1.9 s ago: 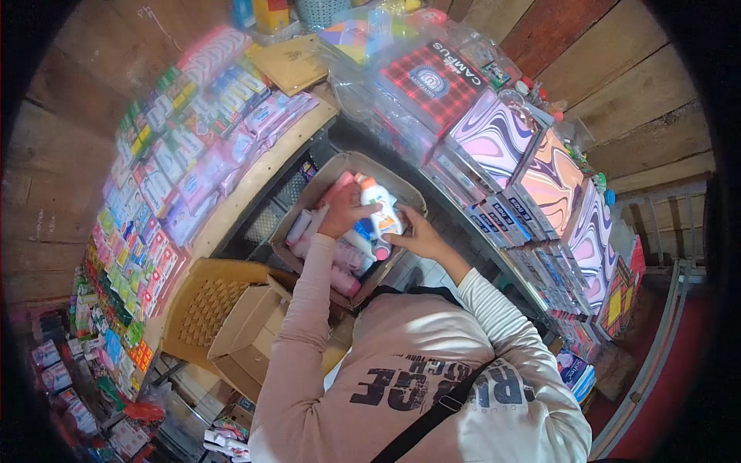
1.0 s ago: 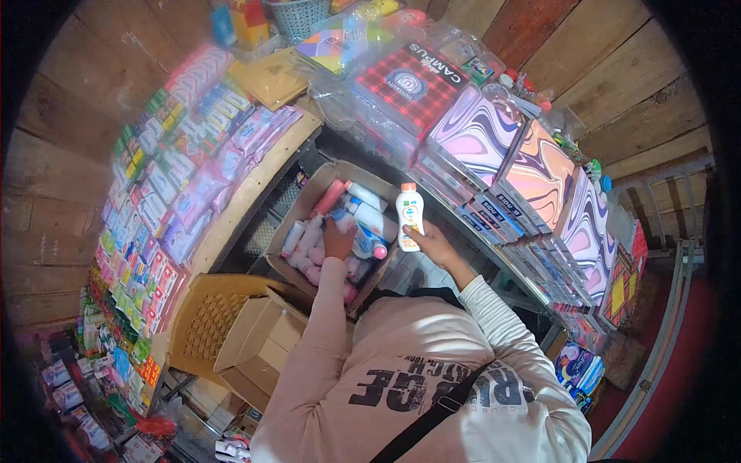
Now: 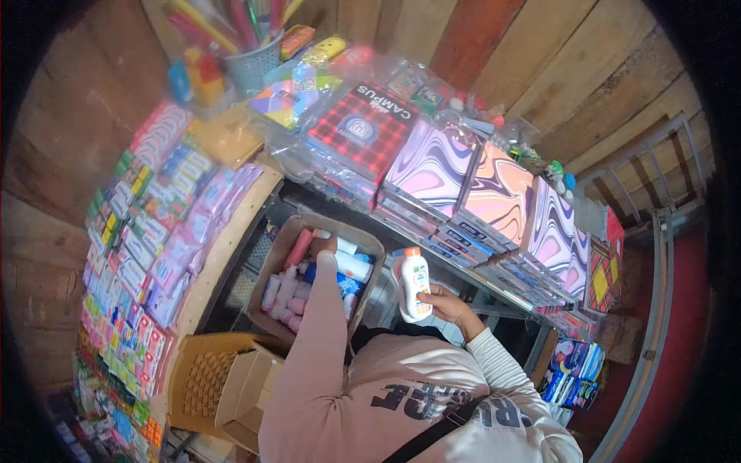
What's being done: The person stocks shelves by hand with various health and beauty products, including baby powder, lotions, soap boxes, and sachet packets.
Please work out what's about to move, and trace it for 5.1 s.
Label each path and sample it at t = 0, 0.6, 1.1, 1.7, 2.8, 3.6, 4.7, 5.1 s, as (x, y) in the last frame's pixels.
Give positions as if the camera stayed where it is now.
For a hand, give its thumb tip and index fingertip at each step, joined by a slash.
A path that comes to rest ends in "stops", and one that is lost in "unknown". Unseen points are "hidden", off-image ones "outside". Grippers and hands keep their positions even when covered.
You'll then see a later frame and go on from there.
white baby powder bottle with orange label: (416, 284) (430, 281) (532, 317) (619, 391) hidden hidden hidden hidden
white baby powder bottle with blue cap: (398, 273) (416, 267) (525, 292) (619, 368) (688, 327) (690, 342) hidden hidden
orange-capped baby powder bottle with green label: (336, 241) (332, 239) (500, 321) (603, 376) (680, 331) (683, 346) hidden hidden
left hand: (335, 230)/(318, 228) (326, 232)/(317, 228) (507, 312)/(513, 306) (613, 366)/(611, 363) (683, 318)/(684, 322) (685, 334)/(686, 337) unknown
right hand: (419, 295)/(408, 292) (428, 297)/(419, 289) (527, 330)/(517, 311) (608, 394)/(611, 379) unknown

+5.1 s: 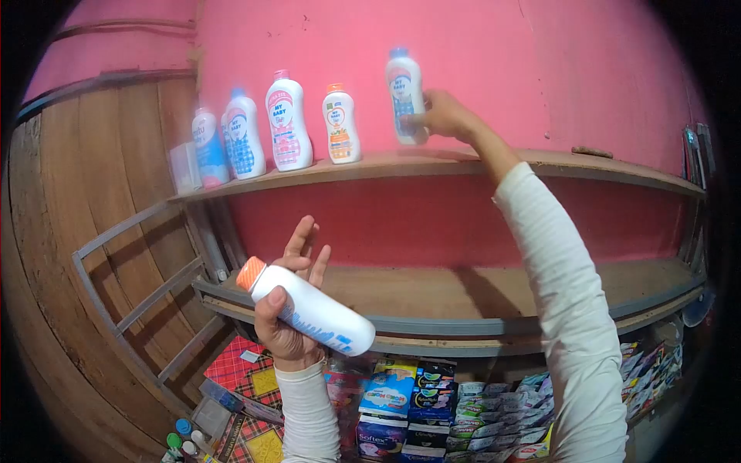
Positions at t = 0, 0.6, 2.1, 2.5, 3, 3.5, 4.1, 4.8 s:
white baby powder bottle with blue cap: (406, 98) (380, 116) hidden (359, 122) stops
orange-capped baby powder bottle with green label: (307, 308) (281, 329) (365, 126) (397, 95) (398, 104) (385, 119) (379, 119) (374, 121)
left hand: (277, 294)/(305, 254) (256, 330)/(283, 293) (388, 78)/(377, 86) (408, 67)/(395, 81) (363, 86)/(343, 87) (361, 146)/(337, 151) (355, 146)/(335, 154) (336, 152)/(302, 156)
right hand: (401, 120)/(409, 111) (384, 144)/(396, 135) (371, 159)/(371, 139) (386, 114)/(384, 112) (395, 117)/(398, 112) (377, 133)/(389, 130) (372, 133)/(383, 129) (400, 148)/(425, 119)

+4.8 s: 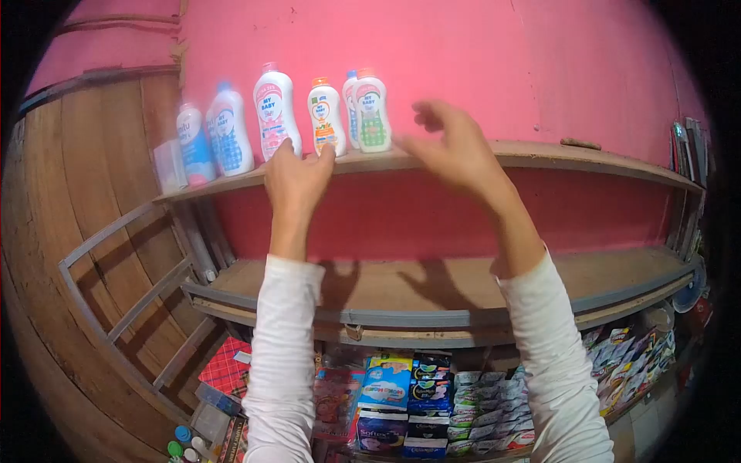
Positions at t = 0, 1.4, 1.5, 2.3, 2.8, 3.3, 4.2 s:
left hand: (330, 145)/(293, 150) outside unknown
right hand: (398, 139)/(421, 111) outside outside unknown

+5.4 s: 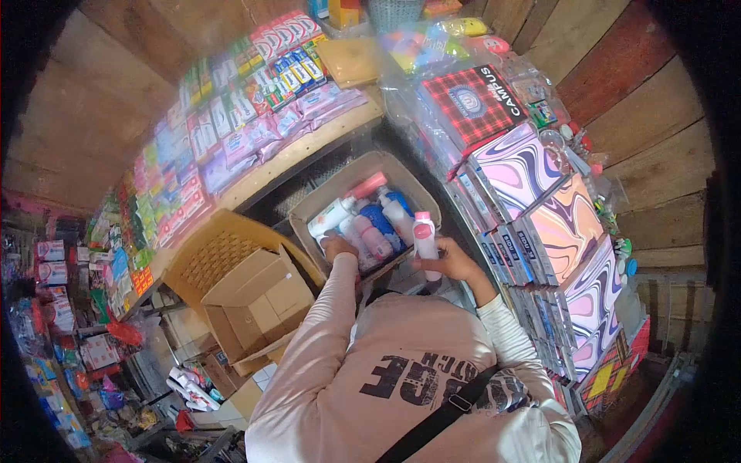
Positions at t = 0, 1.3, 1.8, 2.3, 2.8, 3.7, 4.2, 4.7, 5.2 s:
small pink-capped baby powder bottle: hidden (483, 309) outside outside outside outside outside stops
small pink-capped baby powder bottle: (426, 245) (491, 326) outside outside outside hidden hidden hidden hidden
small pink-capped baby powder bottle: (331, 240) (425, 247) (509, 415) outside outside outside outside stops
left hand: (349, 241)/(328, 236) (430, 229)/(441, 244) (522, 406)/(521, 406) outside outside outside outside stops
right hand: (416, 267)/(419, 260) (481, 330)/(469, 317) outside/(488, 457) outside outside unknown

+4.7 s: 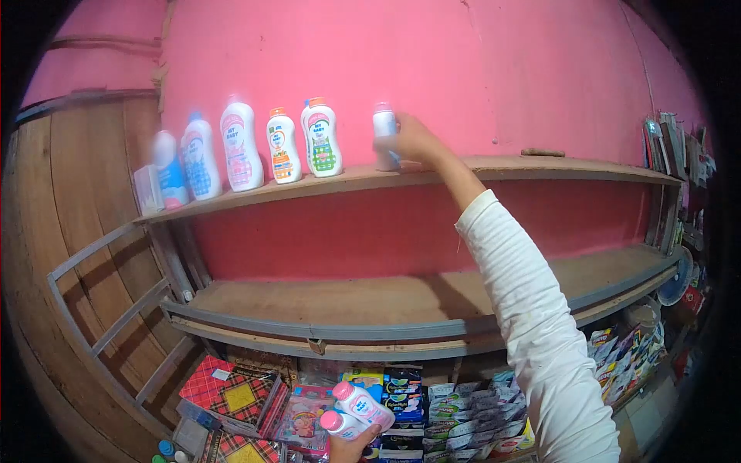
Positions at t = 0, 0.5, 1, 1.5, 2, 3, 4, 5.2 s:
small pink-capped baby powder bottle: (365, 406) (361, 408) (364, 410) (366, 370) (428, 275) (398, 137) (419, 134) hidden
small pink-capped baby powder bottle: (386, 137) (374, 138) stops
small pink-capped baby powder bottle: (344, 426) (341, 428) (344, 430) (342, 395) (394, 306) (354, 386) (416, 190) (410, 136)
left hand: (375, 426)/(365, 412) (372, 429)/(363, 415) (374, 434)/(367, 420) (382, 397)/(368, 379) (435, 314)/(423, 293) (365, 399)/(362, 382) (443, 216)/(416, 191) (386, 159)/(361, 158)
right hand: (373, 146)/(386, 124) (374, 150)/(370, 140) (372, 156)/(370, 140) (381, 150)/(387, 133) (435, 302)/(422, 277) (388, 143)/(398, 142) (422, 210)/(409, 191) (408, 144)/(412, 142)

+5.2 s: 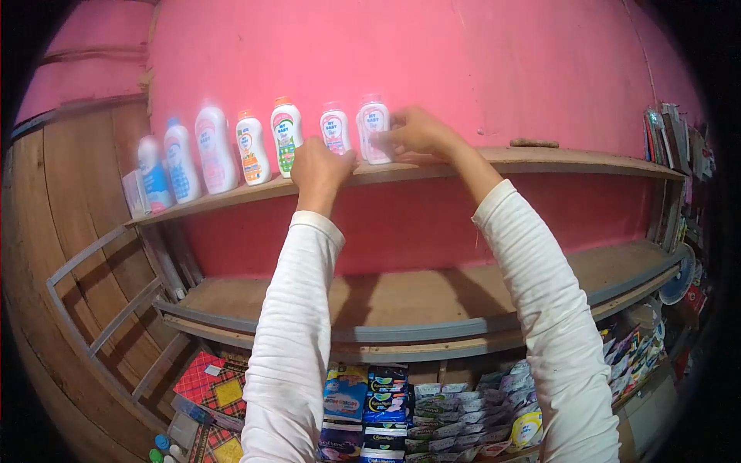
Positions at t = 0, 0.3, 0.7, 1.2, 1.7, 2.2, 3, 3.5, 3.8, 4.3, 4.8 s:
left hand: (350, 156)/(327, 156) (353, 156)/(325, 157) (305, 224)/(289, 216) outside unknown
right hand: (372, 140)/(380, 137) (374, 145)/(384, 138) (422, 210)/(425, 180) outside outside unknown

